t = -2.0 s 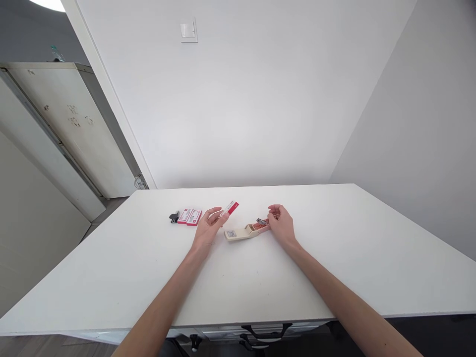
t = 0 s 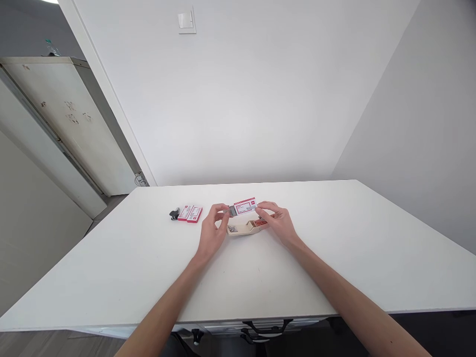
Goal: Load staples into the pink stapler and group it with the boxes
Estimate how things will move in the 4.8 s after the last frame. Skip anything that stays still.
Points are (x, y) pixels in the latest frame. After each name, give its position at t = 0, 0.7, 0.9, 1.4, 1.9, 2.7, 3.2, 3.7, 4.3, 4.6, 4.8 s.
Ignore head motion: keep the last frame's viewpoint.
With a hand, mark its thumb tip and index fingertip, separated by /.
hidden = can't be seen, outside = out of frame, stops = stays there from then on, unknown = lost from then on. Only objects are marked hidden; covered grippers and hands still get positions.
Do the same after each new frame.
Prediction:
red and white staple box: (245, 207) (242, 209) (241, 209) (243, 209) (244, 207) (245, 209) (235, 206) (205, 210) stops
strip of metal staples: (232, 211) (228, 212) (228, 212) (229, 213) (215, 222) (215, 222) (215, 222) (215, 222) (214, 220) (222, 213) (229, 212)
left hand: (229, 213)/(231, 210) (229, 214)/(229, 215) (228, 214)/(229, 216) (229, 214)/(230, 216) (229, 212)/(225, 210) (236, 215)/(233, 217) (228, 207)/(230, 212) (206, 209)/(203, 208) (217, 217)/(215, 220) (223, 210)/(224, 213) (228, 210)/(230, 209)
right hand: (258, 210)/(255, 208) (253, 213)/(251, 211) (253, 213)/(250, 211) (254, 212)/(252, 209) (256, 210)/(253, 207) (257, 211)/(253, 201) (255, 213)/(252, 201) (260, 213)/(256, 206) (276, 206)/(274, 203) (272, 208)/(267, 206) (260, 215)/(256, 211)

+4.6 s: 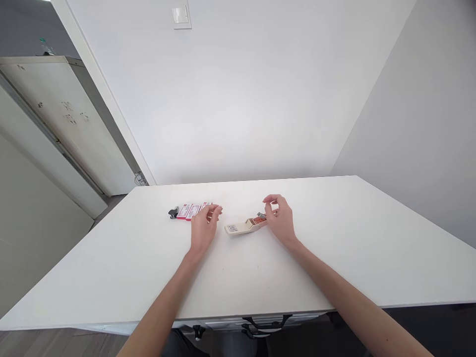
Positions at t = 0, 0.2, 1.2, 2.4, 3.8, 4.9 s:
strip of metal staples: (219, 211) (226, 210) (256, 204) (247, 215) hidden hidden
left hand: (220, 208)/(222, 211) (225, 208)/(228, 207) (234, 225)/(238, 221) (222, 220)/(226, 217) (232, 224)/(234, 229) (223, 221)/(230, 219)
right hand: (269, 205)/(265, 203) (258, 212)/(253, 209) (259, 206)/(256, 204) (253, 215)/(250, 217) (263, 200)/(260, 197) (248, 222)/(242, 211)

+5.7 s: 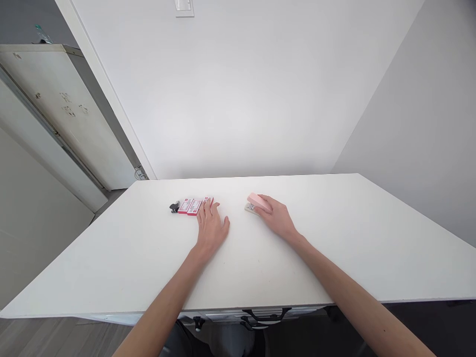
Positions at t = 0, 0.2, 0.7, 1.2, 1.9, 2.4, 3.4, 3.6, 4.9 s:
pink stapler: (258, 203) (259, 202) (263, 200) (264, 199) (262, 201) (254, 212) stops
red and white staple box: (207, 200) (208, 200) (208, 200) (208, 201) (214, 203) (245, 224) stops
red and white staple box: (194, 207) (194, 207) (194, 207) (194, 207) (194, 207) (194, 207) (196, 205) (197, 205) (222, 207)
red and white staple box: (184, 205) (184, 205) (184, 205) (184, 205) (184, 205) (184, 205) (182, 209) (189, 205) (213, 205)
left hand: (225, 218)/(221, 205) (225, 217)/(221, 206) (225, 217)/(221, 206) (223, 217)/(220, 205) (222, 215)/(218, 203) (247, 229)/(251, 218) (215, 210)/(203, 198) (214, 213)/(202, 202) (226, 215)/(226, 208)
right hand: (258, 207)/(257, 196) (259, 207)/(257, 196) (265, 205)/(263, 192) (265, 205)/(265, 193) (261, 207)/(263, 190) (253, 210)/(253, 192) (264, 199)/(265, 192) stops

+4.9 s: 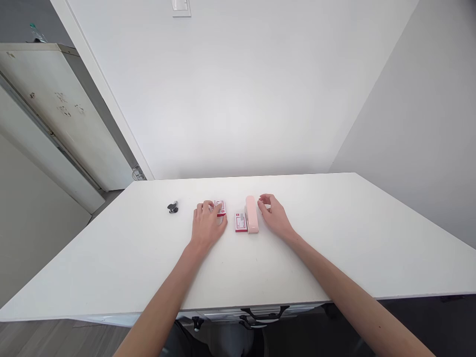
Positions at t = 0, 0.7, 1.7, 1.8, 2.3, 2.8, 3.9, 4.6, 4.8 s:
red and white staple box: (219, 207) (225, 207) (229, 221) (228, 220) (240, 218) (241, 217) (240, 223) stops
red and white staple box: (210, 205) hidden hidden hidden hidden (238, 222) (239, 215) stops
black binder clips: (173, 207) (173, 207) (173, 207) (173, 207) (173, 207) (173, 207) (173, 207) (179, 205) (201, 206)
left hand: (224, 215)/(223, 208) (227, 214)/(227, 205) (245, 234)/(240, 208) (246, 232)/(238, 204) (260, 232)/(244, 197) (236, 218)/(237, 209) (243, 225)/(237, 207) (183, 219)/(183, 205) (198, 222)/(201, 199)
right hand: (260, 201)/(260, 198) (259, 202)/(259, 199) (260, 201)/(259, 200) (259, 202)/(258, 201) (255, 205)/(253, 205) (255, 205)/(253, 207) (256, 202)/(257, 205) stops

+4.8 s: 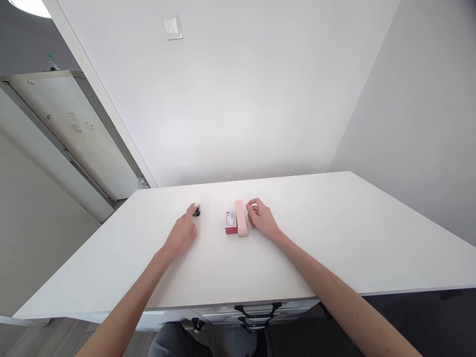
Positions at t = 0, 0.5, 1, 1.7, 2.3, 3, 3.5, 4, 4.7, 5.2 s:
pink stapler: (241, 218) (241, 218) (241, 218) (241, 218) (245, 220) (272, 218) (304, 212) (330, 209) stops
red and white staple box: (231, 231) (231, 231) (231, 231) (231, 231) (236, 237) (263, 234) (297, 228) (324, 226) stops
red and white staple box: (231, 227) (231, 227) (231, 227) (231, 227) (235, 233) (263, 230) (296, 223) (323, 222) stops
red and white staple box: (231, 219) (231, 219) (231, 219) (231, 219) (234, 225) (262, 222) (295, 216) (323, 214) stops
black binder clips: (196, 211) (230, 207) (230, 211) (230, 211) (232, 213) (255, 209) (282, 205) (303, 202) (309, 205) (310, 205)
left hand: (193, 226)/(196, 204) (222, 217)/(230, 197) (217, 213)/(221, 201) (163, 238)/(166, 226) (162, 240)/(165, 228) (162, 239)/(165, 227) (164, 236)/(166, 224) stops
right hand: (247, 205)/(248, 209) (246, 206)/(247, 209) (246, 206)/(247, 209) (183, 231)/(198, 217) (201, 225)/(217, 212) (227, 220)/(241, 208) (257, 216)/(267, 204) (281, 216)/(288, 203) (280, 205)/(292, 195) (276, 212)/(283, 202)

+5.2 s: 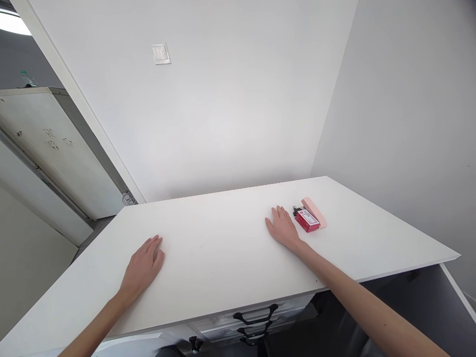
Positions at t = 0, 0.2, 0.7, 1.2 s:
right hand: (268, 219)/(273, 209) (262, 226)/(267, 214) stops

